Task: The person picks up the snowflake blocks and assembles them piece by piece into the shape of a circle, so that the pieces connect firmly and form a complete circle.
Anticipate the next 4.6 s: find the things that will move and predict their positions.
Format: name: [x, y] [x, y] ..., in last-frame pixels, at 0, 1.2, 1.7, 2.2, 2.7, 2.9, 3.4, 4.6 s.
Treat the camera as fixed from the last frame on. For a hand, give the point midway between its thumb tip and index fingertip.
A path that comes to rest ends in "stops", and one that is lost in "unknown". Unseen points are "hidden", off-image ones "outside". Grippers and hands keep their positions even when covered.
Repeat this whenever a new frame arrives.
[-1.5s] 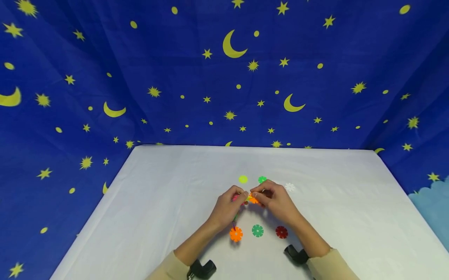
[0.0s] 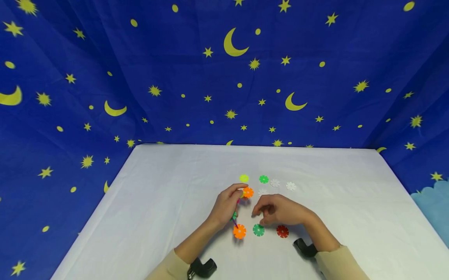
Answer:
multicolored snowflake block chain: [237, 208] [236, 207] [237, 206] [238, 207] [238, 207] [238, 208] [239, 217] [238, 217]
teal snowflake block: [258, 229] [257, 216] [257, 198] [257, 193] [256, 194] [255, 194] stops
right hand: [255, 220] [257, 216] [257, 197] [258, 195] [256, 197] [256, 197] [257, 195] [266, 202]

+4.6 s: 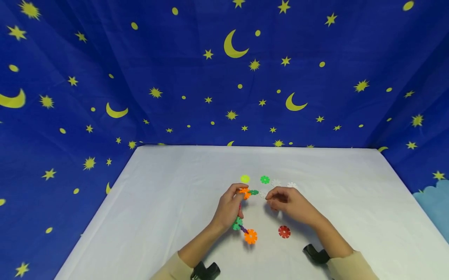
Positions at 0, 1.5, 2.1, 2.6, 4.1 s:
red snowflake block: [284, 232] [284, 231] [281, 222] [271, 199] [260, 197]
right hand: [267, 202] [283, 232] [280, 222] [272, 198] [259, 194]

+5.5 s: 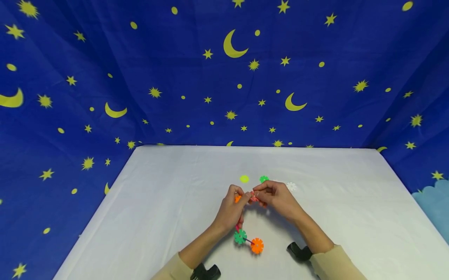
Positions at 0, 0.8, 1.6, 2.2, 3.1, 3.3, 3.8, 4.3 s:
white snowflake block: [264, 193] [264, 193] [264, 193] [264, 194] [262, 191] [260, 191] [258, 190] [255, 190]
left hand: [246, 195] [248, 190] [247, 189] stops
right hand: [253, 193] [262, 184] [263, 194] [264, 192] [262, 193] [261, 194] [259, 194] [256, 194]

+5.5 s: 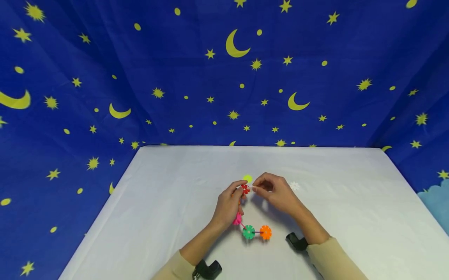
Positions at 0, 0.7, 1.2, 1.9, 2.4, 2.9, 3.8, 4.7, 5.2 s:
yellow snowflake block: [248, 179] [248, 179] [248, 179] [248, 179] [253, 180] [258, 184] [260, 188] stops
right hand: [252, 188] [254, 176] [248, 174] [248, 178] [253, 177] [258, 182] [259, 186] [257, 187] [256, 187]

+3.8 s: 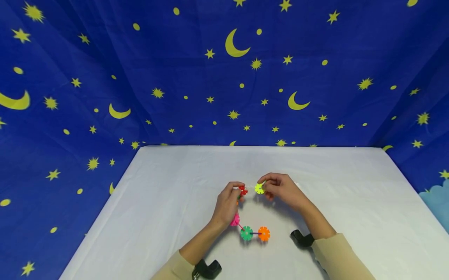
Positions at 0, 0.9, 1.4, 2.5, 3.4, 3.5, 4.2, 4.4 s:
bright green snowflake block: hidden hidden hidden [267, 178] [269, 180] [268, 181] [267, 186] [264, 188]
right hand: [259, 186] [257, 187] [256, 187] [268, 176] [269, 180] [269, 181] [266, 187] [264, 189]

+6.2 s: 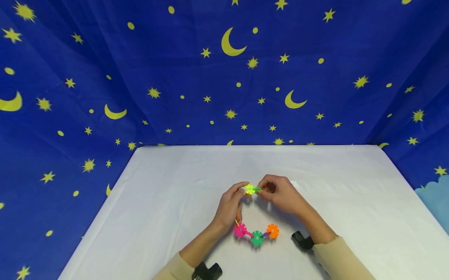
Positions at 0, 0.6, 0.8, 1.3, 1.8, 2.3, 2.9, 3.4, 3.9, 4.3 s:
white snowflake block: hidden [276, 183] [276, 183] [276, 183] [276, 186] [274, 187] [269, 188] [265, 191] [263, 192] [260, 192]
right hand: [257, 193] [275, 182] [278, 180] [275, 182] [276, 185] [273, 184] [267, 186] [264, 188] [260, 190] [258, 190]

